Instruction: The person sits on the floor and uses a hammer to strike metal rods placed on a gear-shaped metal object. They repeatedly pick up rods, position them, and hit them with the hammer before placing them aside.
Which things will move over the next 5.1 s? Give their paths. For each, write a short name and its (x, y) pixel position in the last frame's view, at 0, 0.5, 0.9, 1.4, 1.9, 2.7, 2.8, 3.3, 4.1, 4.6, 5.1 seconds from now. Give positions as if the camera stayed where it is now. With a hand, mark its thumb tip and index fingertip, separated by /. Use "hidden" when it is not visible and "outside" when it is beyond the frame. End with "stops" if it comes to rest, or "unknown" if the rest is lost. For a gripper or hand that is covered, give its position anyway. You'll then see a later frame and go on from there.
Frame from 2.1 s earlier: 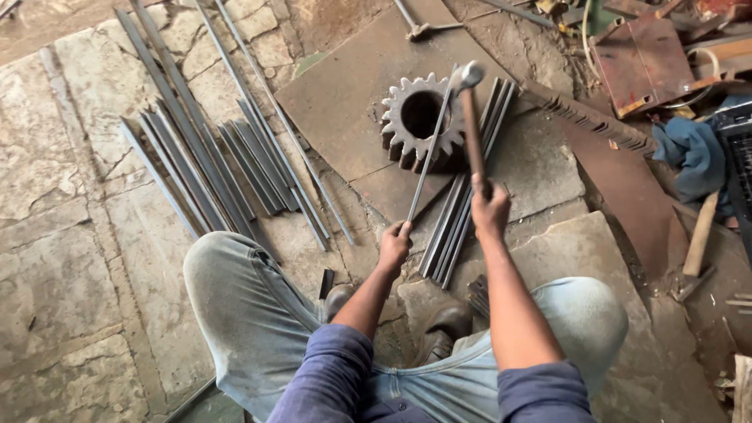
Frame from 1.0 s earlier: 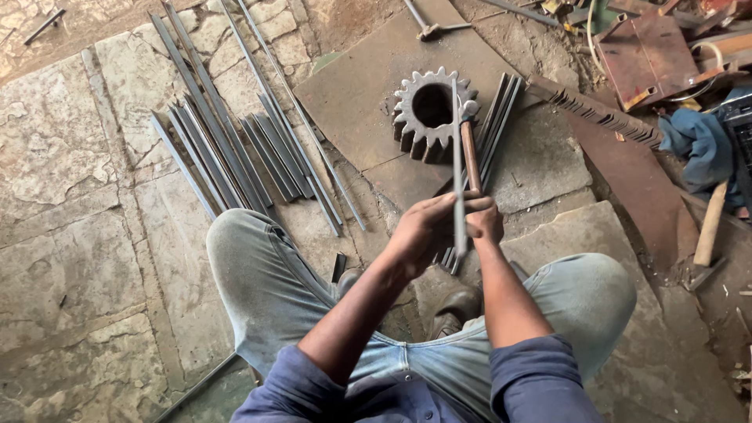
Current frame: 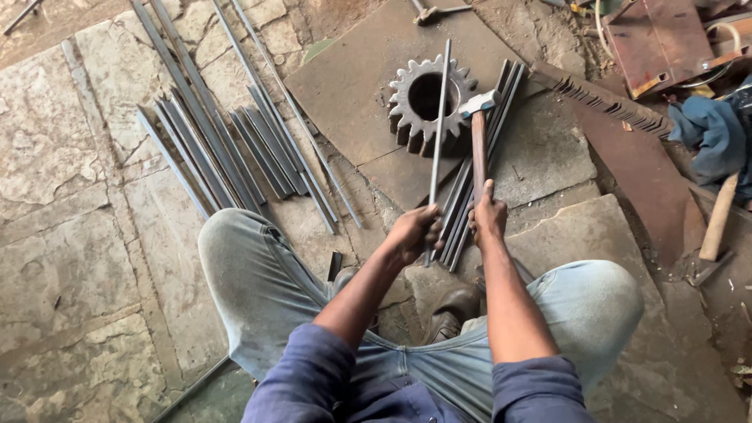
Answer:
hammer with blue steel head and wooden handle: (479, 147) (525, 82) (482, 132) (476, 143) (480, 143) (472, 153) (472, 155) (497, 134) (471, 151) (477, 144) (480, 139)
grey steel rod: (438, 147) (445, 132) (432, 146) (432, 182) (460, 161) (477, 144) (476, 145) (445, 131) (428, 160) (459, 142) (460, 149)
left hand: (434, 203)/(447, 212) (425, 224)/(433, 231) (419, 234)/(422, 239) (431, 239)/(445, 228) (464, 216)/(494, 219) (485, 165)/(509, 201) (484, 166)/(509, 200) (426, 208)/(431, 224) (416, 244)/(419, 253) (456, 166)/(481, 180) (447, 155)/(478, 163)
right hand: (488, 181)/(474, 207) (503, 151)/(496, 159) (474, 175)/(488, 188) (466, 180)/(486, 194) (498, 205)/(517, 205) (493, 201)/(509, 202) (492, 200)/(508, 202) (476, 183)/(484, 196) (466, 199)/(482, 205) (488, 196)/(487, 197) (480, 202)/(479, 199)

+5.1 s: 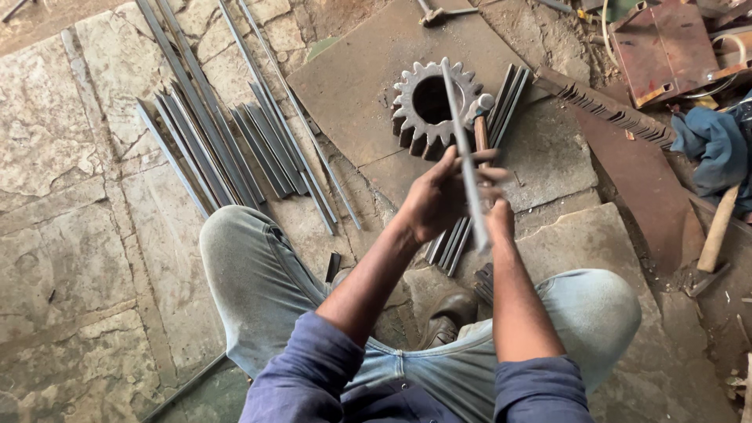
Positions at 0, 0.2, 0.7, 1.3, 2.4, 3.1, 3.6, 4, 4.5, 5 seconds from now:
hammer with blue steel head and wooden handle: (482, 141) (479, 152) (502, 103) (473, 132) (481, 140) (481, 123) (483, 139) (485, 137) (509, 92) (507, 71)
grey steel rod: (463, 150) (436, 180) (429, 202) (449, 103) (439, 170) (471, 115) (440, 148) (432, 119) (436, 140) (433, 157)
left hand: (449, 156)/(480, 165) (435, 195)/(444, 206) (424, 230)/(423, 229) (428, 174)/(434, 175) (432, 205)/(453, 205) (471, 130)/(489, 140) (442, 196)/(457, 205) (407, 188)/(412, 199) (414, 204)/(417, 211) (410, 221)/(415, 230)
right hand: (481, 204)/(479, 202) (467, 205)/(476, 207) (493, 152)/(485, 157) (473, 168)/(481, 179) (482, 167)/(473, 190) (489, 169)/(473, 184) (484, 170)/(474, 193) (490, 167)/(479, 191) (505, 145)/(497, 153) (502, 129)/(498, 137)

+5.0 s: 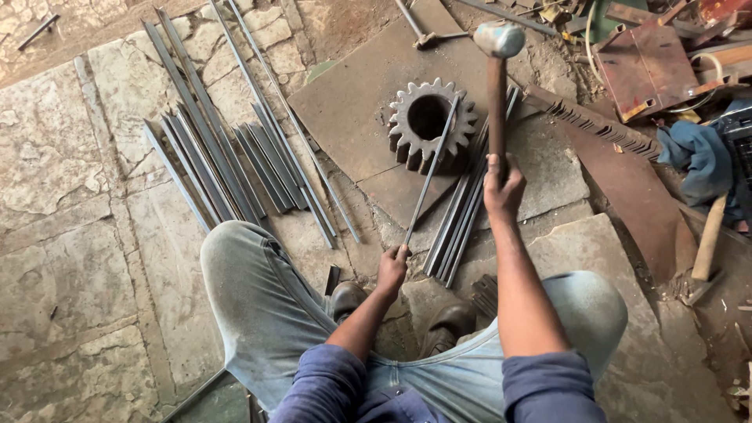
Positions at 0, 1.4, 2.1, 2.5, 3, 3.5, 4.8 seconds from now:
hammer with blue steel head and wooden handle: (497, 103) (463, 181) (459, 163) (461, 163) (462, 174) (532, 130) (474, 166)
grey steel rod: (428, 182) (424, 187) (467, 148) (475, 145) (442, 154) (453, 130) (486, 151)
left hand: (405, 245)/(410, 254) (415, 230)/(418, 223) (467, 182)/(489, 185) (477, 163)/(499, 176) (433, 198)/(448, 210) (416, 212)/(419, 226) (490, 188)/(507, 201)
right hand: (493, 158)/(490, 165) (471, 200)/(450, 216) (479, 194)/(454, 195) (477, 194)/(460, 189) (469, 201)/(457, 204) (497, 185)/(500, 173) (470, 206)/(486, 202)

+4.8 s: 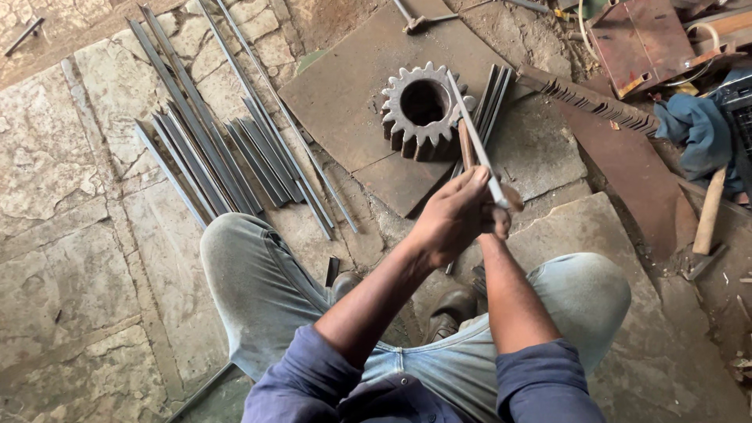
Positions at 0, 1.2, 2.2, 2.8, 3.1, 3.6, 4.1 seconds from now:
hammer with blue steel head and wooden handle: (466, 150) (477, 151) (473, 105) (465, 149) (463, 148) (482, 166) hidden
grey steel rod: (472, 133) (432, 155) (415, 201) (370, 156) (227, 142) (179, 338) outside
left hand: (478, 170)/(497, 182) (414, 208)/(421, 227) (409, 225)/(415, 236) (379, 191)/(389, 199) (227, 121)/(209, 112) (77, 281)/(72, 283) (167, 403)/(161, 419)
right hand: (465, 191)/(481, 186) (462, 192)/(469, 197) (478, 144)/(475, 154) (473, 178)/(478, 189) (469, 173)/(470, 193) (488, 162)/(483, 180) (480, 164)/(477, 184)

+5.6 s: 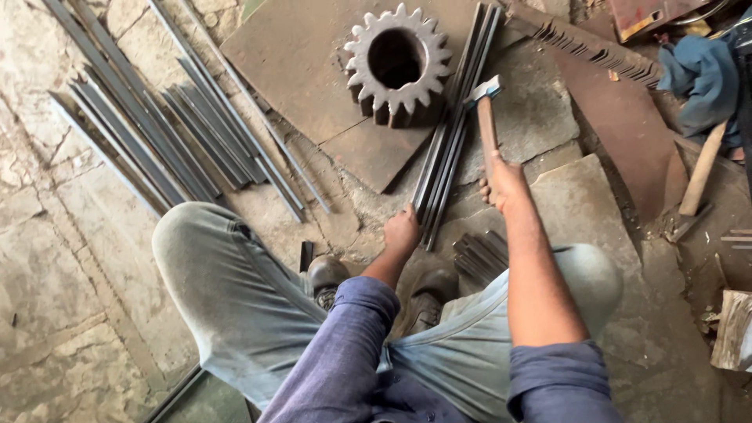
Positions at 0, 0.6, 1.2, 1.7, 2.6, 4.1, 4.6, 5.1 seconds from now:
hammer with blue steel head and wooden handle: (488, 135) (485, 128) (486, 135) (486, 139) (500, 84) (512, 31) (451, 112) (452, 114)
brownish steel rod: (444, 129) (444, 124) (466, 33) (466, 24) (424, 61) (427, 79) (409, 73) (424, 35)
left hand: (419, 225)/(409, 213) (445, 192)/(440, 188) (466, 77)/(493, 76) (468, 61)/(490, 71) (396, 159)/(395, 162) (383, 175)/(377, 176) (389, 168)/(386, 177) (424, 71)/(441, 85)
right hand: (496, 150)/(483, 168) (489, 147)/(479, 166) (488, 145)/(479, 162) (488, 146)/(478, 163) (503, 131)/(486, 139) (494, 105)/(487, 111) (458, 147)/(472, 150) (452, 151)/(460, 156)

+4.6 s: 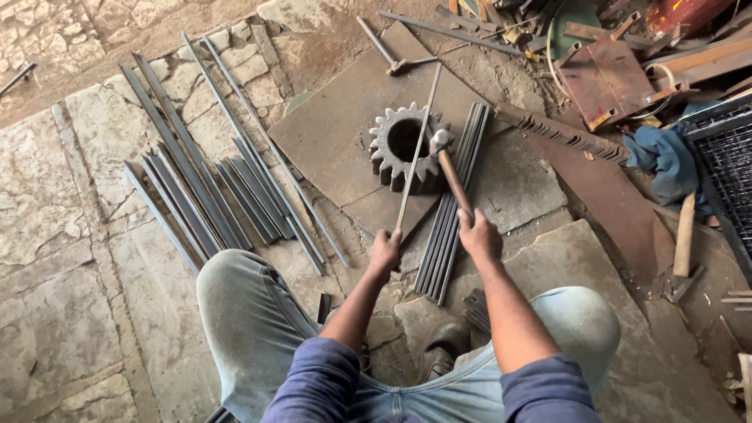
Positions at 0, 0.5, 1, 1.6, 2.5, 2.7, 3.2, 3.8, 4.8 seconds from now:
hammer with blue steel head and wooden handle: (454, 182) (454, 184) (457, 195) (460, 164) (466, 132) (452, 167) (455, 174) (454, 182) (458, 191)
brownish steel rod: (417, 150) (429, 123) (433, 101) (421, 119) (420, 155) (412, 148) (427, 50) (425, 137) (442, 130)
left hand: (399, 229)/(397, 237) (430, 148)/(444, 159) (434, 120)/(452, 127) (409, 197)/(416, 211) (400, 227)/(398, 231) (395, 233)/(393, 237) (410, 143)/(391, 127) (425, 158)/(434, 160) (439, 140)/(452, 148)
right hand: (461, 211)/(473, 214) (456, 215)/(463, 220) (457, 217)/(463, 222) (468, 200)/(457, 221) (469, 175)/(465, 186) (458, 195)/(463, 209) (465, 201)/(466, 218) (462, 208)/(460, 228) (463, 211)/(459, 235)

